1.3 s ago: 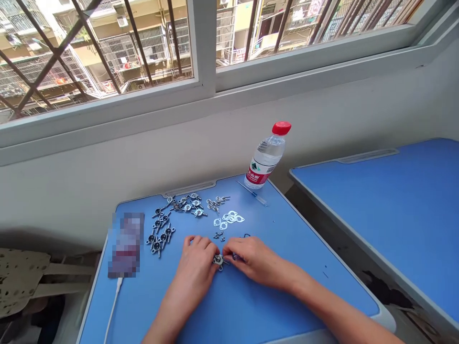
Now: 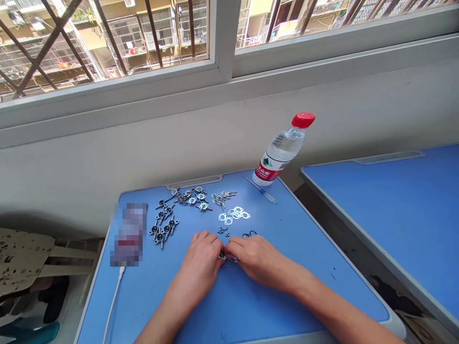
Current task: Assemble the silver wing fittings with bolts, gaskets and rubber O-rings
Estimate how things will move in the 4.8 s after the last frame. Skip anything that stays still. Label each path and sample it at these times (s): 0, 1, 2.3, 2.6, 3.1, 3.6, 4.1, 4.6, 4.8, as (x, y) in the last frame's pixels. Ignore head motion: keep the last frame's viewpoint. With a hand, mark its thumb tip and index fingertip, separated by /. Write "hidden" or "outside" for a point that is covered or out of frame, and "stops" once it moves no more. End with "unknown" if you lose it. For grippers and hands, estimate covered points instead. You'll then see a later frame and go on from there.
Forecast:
right hand: (238, 249)/(235, 259) (234, 249)/(233, 259) (242, 240)/(236, 255) (241, 243)/(234, 257) (239, 250)/(226, 254) (240, 249)/(220, 241) (241, 248)/(222, 232) (243, 247)/(223, 234) (239, 248)/(225, 240)

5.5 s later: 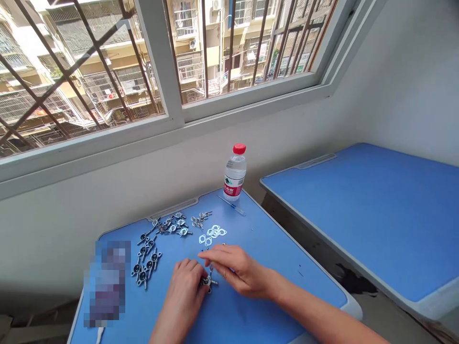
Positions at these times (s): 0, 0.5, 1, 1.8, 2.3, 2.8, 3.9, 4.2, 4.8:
right hand: (213, 264)/(198, 259) (213, 262)/(200, 258) (213, 260)/(201, 255) (213, 263)/(201, 258) (214, 264)/(202, 260) (213, 266)/(200, 261) (212, 266)/(208, 267) (212, 267)/(208, 266) (210, 272)/(200, 274)

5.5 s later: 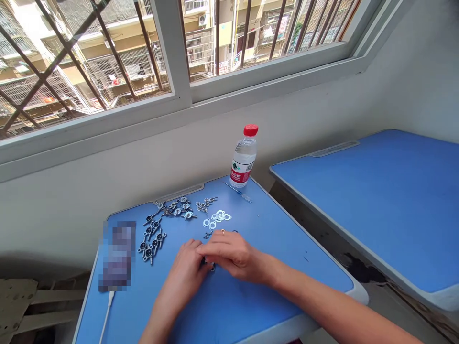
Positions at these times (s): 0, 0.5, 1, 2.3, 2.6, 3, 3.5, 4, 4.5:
right hand: (209, 254)/(197, 256) (209, 251)/(199, 254) (208, 250)/(194, 247) (216, 246)/(216, 254) (215, 247)/(208, 247) (216, 249)/(205, 250) (215, 244)/(214, 254) (218, 244)/(207, 245) (219, 248)/(209, 252)

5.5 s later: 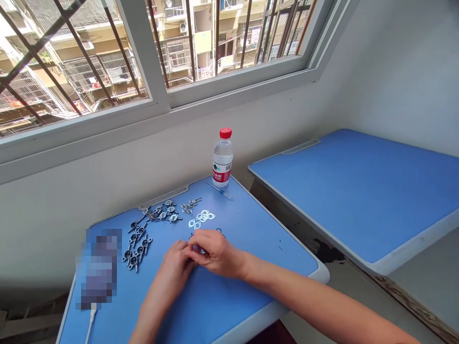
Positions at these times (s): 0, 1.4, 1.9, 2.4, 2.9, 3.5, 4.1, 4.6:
small clear-handled screwdriver: hidden (192, 252) (191, 253) (192, 251) (198, 244) (197, 249) (197, 248) (194, 250)
left hand: (195, 254)/(198, 264) (193, 261)/(200, 264) (192, 261)/(201, 263) (192, 261)/(200, 264) (192, 267)/(201, 256) (195, 261)/(196, 262) stops
right hand: (187, 252)/(191, 255) (187, 254)/(188, 256) (193, 250)/(183, 253) (190, 248)/(187, 253) (200, 237)/(196, 240) (198, 244)/(193, 249) (198, 243)/(193, 249) (196, 246)/(188, 253)

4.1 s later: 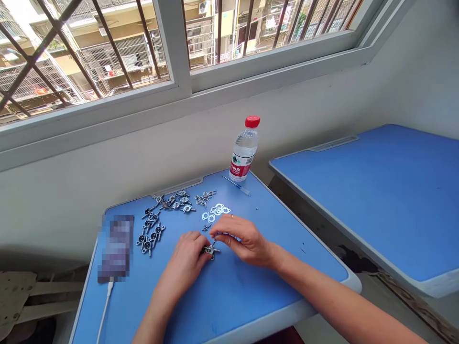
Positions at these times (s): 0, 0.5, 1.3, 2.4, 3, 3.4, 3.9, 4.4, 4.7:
left hand: (208, 252)/(210, 253) (208, 253)/(210, 253) (211, 252)/(209, 252) (203, 248)/(205, 254) (203, 248)/(205, 254) (201, 251)/(205, 255) (205, 256)/(207, 250) (203, 253)/(206, 240) (199, 245)/(206, 242)
right hand: (216, 235)/(211, 240) (214, 237)/(205, 244) (218, 226)/(209, 225) (217, 225)/(209, 226) (215, 228)/(211, 231) stops

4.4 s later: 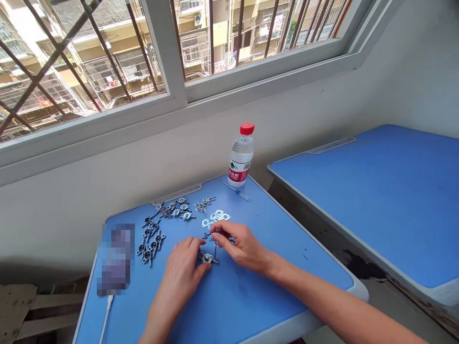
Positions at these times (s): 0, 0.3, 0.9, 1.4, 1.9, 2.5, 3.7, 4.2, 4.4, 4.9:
small clear-handled screwdriver: (216, 244) (215, 245) (215, 242) (214, 247) (211, 253) (212, 248) (329, 300) (330, 299) (347, 275) (341, 271)
left hand: (204, 262)/(207, 248) (199, 253)/(206, 251) (204, 266)/(211, 247) (204, 261)/(206, 260) (205, 261)/(207, 260) (205, 260)/(208, 263) (203, 257)/(210, 252) (203, 258)/(207, 254) (203, 260)/(205, 256) (201, 261)/(209, 255)
right hand: (214, 234)/(211, 238) (214, 235)/(211, 238) (216, 233)/(213, 236) (216, 239)/(209, 244) (215, 249)/(198, 254) (214, 242)/(207, 252) (309, 247)/(321, 288) (328, 255)/(312, 289) (334, 262)/(290, 290) (342, 244)/(332, 294)

